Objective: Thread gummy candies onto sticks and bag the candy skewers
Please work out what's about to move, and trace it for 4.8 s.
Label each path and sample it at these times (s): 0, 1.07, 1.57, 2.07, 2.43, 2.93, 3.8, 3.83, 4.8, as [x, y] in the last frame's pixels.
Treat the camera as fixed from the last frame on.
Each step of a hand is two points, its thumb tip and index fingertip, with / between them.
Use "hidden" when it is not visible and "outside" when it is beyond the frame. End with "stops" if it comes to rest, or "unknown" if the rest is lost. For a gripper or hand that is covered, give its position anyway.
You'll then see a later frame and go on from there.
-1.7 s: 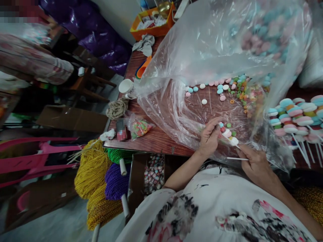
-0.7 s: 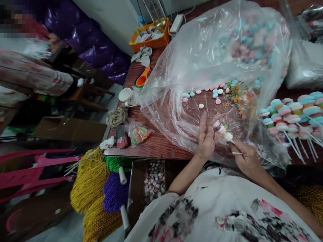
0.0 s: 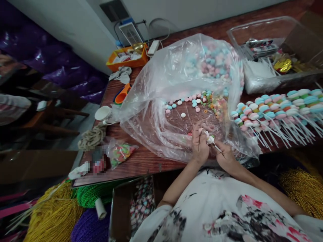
white skewer stick: hidden hidden hidden hidden [218, 128] [219, 132] [215, 134] [215, 134] [209, 140]
white skewer stick: hidden hidden hidden hidden [233, 136] [231, 140] [227, 149] [227, 149] [236, 139]
left hand: [202, 130]/[199, 120] [212, 123]/[213, 135] [208, 131]/[209, 126] [198, 111]/[198, 112] [196, 103]/[196, 103] [198, 106]/[200, 105] [205, 126]/[203, 121] [205, 126]/[203, 121] [201, 134]/[204, 128]
right hand: [215, 149]/[209, 150] [218, 150]/[218, 158] unknown

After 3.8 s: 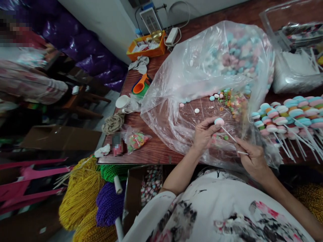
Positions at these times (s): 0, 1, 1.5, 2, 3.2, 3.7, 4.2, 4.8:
white skewer stick: [230, 134] [223, 140] [244, 130] [238, 133] [223, 137] [225, 135] [223, 135] [235, 128]
white skewer stick: [243, 153] [253, 143] [259, 139] [254, 143] [226, 147] [231, 144] [223, 151] [245, 142]
blue and pink marshmallow: [219, 122] [218, 127] [243, 127] [236, 129] [219, 131] [223, 130] [222, 134] [238, 131]
green gummy ring: hidden hidden hidden hidden hidden [215, 125] [214, 127] [235, 127]
left hand: [222, 126]/[219, 119] [215, 133]/[220, 127] [216, 114]/[218, 106] [222, 111]/[226, 110] [215, 126]/[217, 124] [214, 126]/[215, 124] [212, 128]/[211, 123] [236, 127]/[231, 111]
right hand: [237, 147]/[230, 140] [224, 150]/[219, 141] [241, 139]/[237, 132] [240, 141]/[235, 136] [227, 145]/[219, 139] [232, 144]/[224, 137] [235, 147]/[225, 136] [238, 139]/[233, 136]

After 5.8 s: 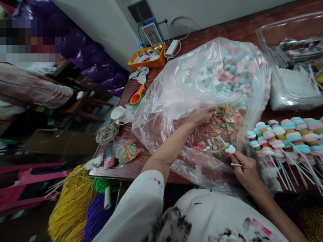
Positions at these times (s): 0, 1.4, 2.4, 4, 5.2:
white skewer stick: [229, 148] [216, 160] [214, 156] [226, 151] [236, 151]
white skewer stick: [237, 165] [216, 180] [233, 174] [239, 165] [248, 163]
blue and pink marshmallow: [230, 149] [218, 162] [217, 159] [228, 154] [238, 154]
green gummy ring: [227, 145] [213, 157] [213, 154] [226, 150] [235, 150]
pink and white marshmallow: hidden [203, 151] [204, 151] [223, 146] [233, 144]
left hand: [215, 113]/[216, 113] [202, 155]/[205, 155] [206, 158]/[206, 147] [206, 118]/[204, 113] [215, 129]/[216, 127]
right hand: [233, 157]/[228, 155] [230, 177]/[218, 166] [216, 170]/[212, 166] [231, 162]/[228, 164] [239, 163]/[240, 171]

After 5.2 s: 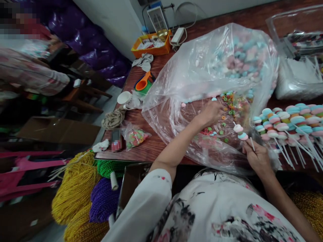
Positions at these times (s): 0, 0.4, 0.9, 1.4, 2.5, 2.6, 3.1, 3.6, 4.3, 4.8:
white skewer stick: [241, 134] [242, 134] [245, 134] [237, 137] [232, 145] [231, 146] [231, 140] [222, 141] stops
white skewer stick: [253, 145] [255, 146] [257, 146] [245, 149] [242, 159] [241, 164] [242, 153] [229, 157] [227, 162] [231, 164]
blue and pink marshmallow: [243, 136] [244, 137] [247, 137] [239, 139] [235, 147] [233, 150] [234, 143] [227, 145] [228, 148] [230, 148]
green gummy ring: [241, 133] [242, 134] [244, 134] [236, 137] hidden hidden hidden hidden [225, 145] [226, 145]
pink and white marshmallow: [238, 128] [239, 130] [242, 129] [233, 133] [230, 143] [231, 145] [229, 137] [221, 140] [221, 142] [222, 142]
orange gummy ring: hidden hidden hidden [226, 125] [226, 141] [228, 144] [226, 135] [217, 138] stops
small pink and white marshmallow: hidden hidden hidden [200, 124] [200, 124] [200, 124] [201, 126] [209, 135] stops
left hand: [222, 114]/[222, 113] [227, 115]/[228, 116] [220, 114]/[220, 115] [225, 126]/[226, 124] [228, 145]/[227, 142] [230, 148]/[230, 144] [201, 127]/[204, 125] [213, 138]/[212, 130] [213, 138]/[210, 132] [211, 136]/[209, 131]
right hand: [244, 144]/[245, 152] [246, 145]/[246, 153] [249, 146]/[246, 150] [244, 148]/[237, 144] [236, 154]/[230, 150] [234, 156]/[229, 156] [236, 150]/[231, 149] [233, 152]/[228, 152] [238, 157]/[231, 153] [241, 158]/[233, 153]

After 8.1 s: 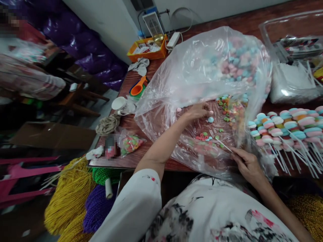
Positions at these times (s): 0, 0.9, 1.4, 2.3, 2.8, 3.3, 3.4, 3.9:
pink marshmallow: hidden hidden hidden [211, 127] [211, 139] [213, 140] [213, 140] [217, 140]
right hand: [233, 156]/[227, 150] [234, 154]/[230, 150] [234, 154]/[229, 150] [235, 159]/[229, 149] [233, 164]/[225, 152] [231, 164]/[224, 152] [230, 165]/[223, 153] [229, 161]/[222, 150]

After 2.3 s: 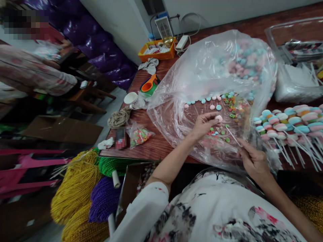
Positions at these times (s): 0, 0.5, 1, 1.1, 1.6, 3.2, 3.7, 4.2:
white skewer stick: [234, 136] [230, 140] [229, 142] [228, 142] [229, 139] [239, 134] [237, 130] [231, 136]
pink marshmallow: [219, 119] [219, 130] [220, 131] [220, 132] [224, 131] [241, 138] [239, 133] [232, 136]
left hand: [222, 120]/[221, 114] [222, 134]/[219, 125] [223, 135]/[219, 126] [222, 135]/[220, 128] [223, 136]/[226, 131] unknown
right hand: [240, 150]/[234, 141] [239, 154]/[231, 143] [237, 155]/[230, 144] [236, 155]/[229, 144] [235, 151]/[229, 141] [243, 146]/[240, 149] [242, 142]/[238, 141] [239, 146]/[232, 141]

